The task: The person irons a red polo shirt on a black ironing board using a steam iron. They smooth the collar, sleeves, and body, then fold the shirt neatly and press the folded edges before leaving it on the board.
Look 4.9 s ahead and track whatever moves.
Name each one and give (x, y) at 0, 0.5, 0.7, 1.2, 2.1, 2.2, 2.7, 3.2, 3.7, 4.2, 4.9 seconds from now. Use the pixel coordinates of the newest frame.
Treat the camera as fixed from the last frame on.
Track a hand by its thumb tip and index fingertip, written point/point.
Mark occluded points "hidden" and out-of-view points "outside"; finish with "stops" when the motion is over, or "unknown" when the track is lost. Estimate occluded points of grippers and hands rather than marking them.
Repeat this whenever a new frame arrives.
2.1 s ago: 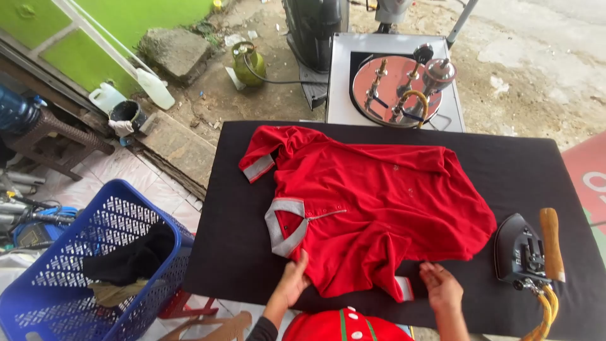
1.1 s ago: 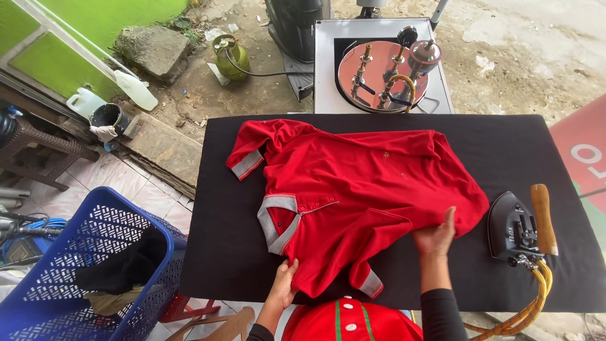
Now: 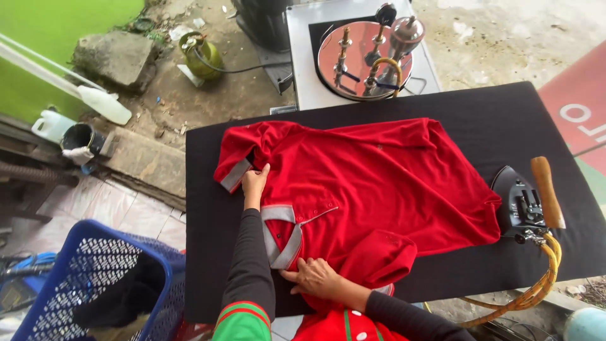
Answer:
red polo shirt with grey collar: (365, 194) (349, 192) (358, 195) (354, 195) (354, 185) (353, 185) (349, 187) (354, 188) (355, 193) (354, 207) (349, 210)
left hand: (269, 164)/(264, 176) (244, 143)/(241, 145) (249, 144)/(251, 156) (260, 148)/(237, 148) (243, 143)/(241, 145) (244, 143)/(242, 144) (241, 146)/(240, 147) (227, 232)/(218, 226) (252, 274)/(250, 279) (235, 263)/(228, 262) (249, 177)/(241, 179)
right hand: (290, 293)/(281, 269) (266, 268)/(250, 262) (323, 196)/(319, 184) (414, 135)/(422, 124) (393, 133)/(395, 125) (409, 117)/(417, 115) (444, 119)/(458, 123) (456, 210)/(480, 218) (482, 230)/(494, 223) (472, 241)/(485, 219) (437, 122)/(446, 124)

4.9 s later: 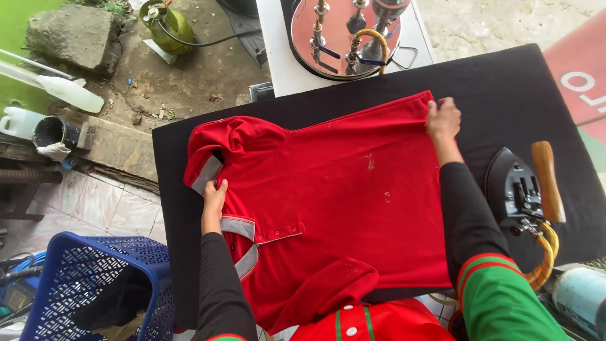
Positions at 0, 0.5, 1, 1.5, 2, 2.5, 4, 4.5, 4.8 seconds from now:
steam iron with wooden handle: (520, 189) (520, 189) (513, 188) (424, 212) (285, 172) (268, 178) (239, 203) (340, 158) (425, 120)
left hand: (226, 177)/(219, 178) (222, 177)/(218, 179) (215, 179)/(218, 179) (213, 174)/(217, 174) (214, 171)/(217, 171) (208, 173)/(213, 171) (202, 227)/(203, 224) stops
right hand: (429, 100)/(439, 101) (392, 144)/(402, 129) (518, 164)/(532, 182) (415, 193)/(425, 173) (270, 160)/(285, 153) (255, 172)/(261, 162) (227, 202)/(226, 201) (344, 144)/(340, 140) (442, 101)/(445, 96)

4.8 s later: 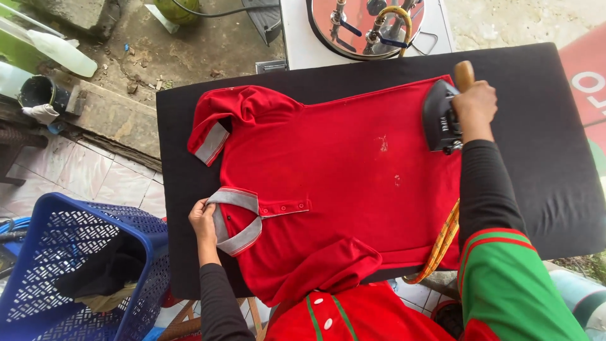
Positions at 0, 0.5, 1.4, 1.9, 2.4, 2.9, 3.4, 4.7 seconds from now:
red polo shirt with grey collar: (346, 185) (351, 187) (345, 186) (349, 184) (348, 189) (340, 162) (342, 153) (343, 159)
steam iron with wooden handle: (447, 114) (410, 178) (444, 189) (524, 171) stops
left hand: (214, 202)/(214, 198) (216, 201)/(215, 197) (217, 201)/(217, 197) (212, 203)/(214, 192) (244, 193)/(238, 193) (209, 118)/(199, 119) (260, 240)/(257, 237) (256, 223)/(258, 227)
right hand: (467, 96)/(470, 91) (418, 173)/(419, 164) (464, 185)/(461, 173) (547, 160)/(572, 148) (454, 162)/(468, 162) (466, 98)/(469, 97) (462, 218)/(471, 207) (455, 184)/(452, 179)

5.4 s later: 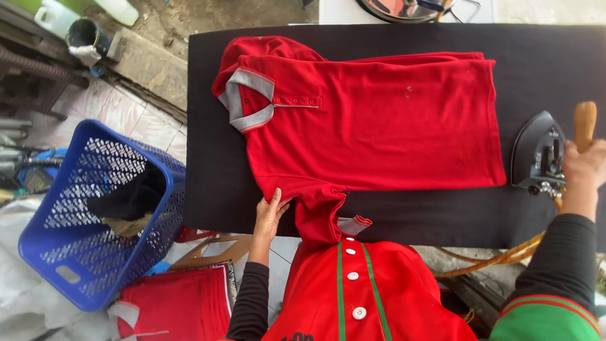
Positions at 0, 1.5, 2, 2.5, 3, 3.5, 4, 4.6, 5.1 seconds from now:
red polo shirt with grey collar: (365, 128) (361, 126) (361, 127) (367, 127) (358, 125) (360, 125) (365, 127) (364, 199) (375, 171)
steam iron with wooden handle: (547, 152) (281, 145) (277, 144) (292, 144) (426, 137) (514, 144) (559, 134) stops
left hand: (279, 190)/(279, 189) (253, 145)/(249, 149) (254, 159)/(258, 164) (255, 159)/(259, 164) (257, 161)/(258, 163) (255, 161)/(255, 167) (251, 154)/(249, 152) (202, 238)/(212, 246) (267, 143)/(267, 142)
right hand: (566, 137)/(587, 142) (279, 144)/(283, 137) (276, 139)/(276, 135) (289, 136)/(288, 132) (443, 129)/(444, 125) (539, 137)/(545, 132) (524, 131)/(541, 114) (545, 181)/(559, 179) (543, 190)/(557, 190)

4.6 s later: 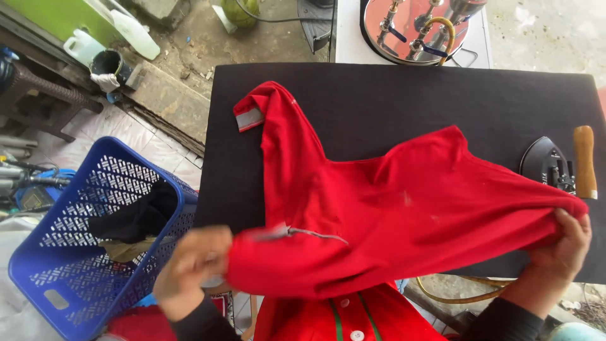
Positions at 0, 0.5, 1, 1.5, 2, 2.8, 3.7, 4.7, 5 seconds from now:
red polo shirt with grey collar: (379, 218) (384, 197) (388, 250) (371, 187) (376, 194) (364, 171) (380, 141) (369, 134) (369, 134)
left hand: (225, 246)/(233, 255) (278, 167)/(278, 167) (234, 210)/(231, 227) (269, 178)/(271, 183) (243, 166)/(246, 175) (303, 206)/(293, 212) (302, 97)/(293, 103) (253, 204)/(249, 190) (258, 196)/(259, 191)

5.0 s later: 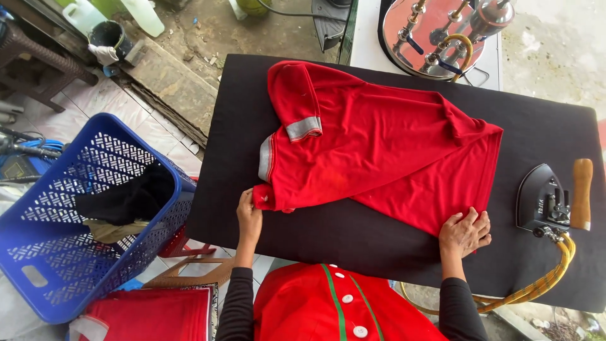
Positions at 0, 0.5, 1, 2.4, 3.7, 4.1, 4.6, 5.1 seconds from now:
red polo shirt with grey collar: (379, 147) (375, 156) (389, 169) (387, 177) (379, 175) (378, 175) (382, 177) (375, 179)
steam iron with wooden handle: (550, 200) (550, 200) (550, 200) (550, 200) (472, 190) (315, 137) (334, 125) (454, 134)
left hand: (262, 197)/(264, 192) (255, 208)/(256, 220) (264, 202)/(263, 207) (323, 141)/(319, 125) (277, 127)/(271, 130) stops
right hand: (461, 214)/(471, 209) (461, 214)/(476, 208) (505, 231)/(515, 239) (467, 121)/(479, 115) (468, 159)/(482, 171) (296, 120)/(317, 119) (318, 106)/(335, 107) (457, 105)/(473, 114)

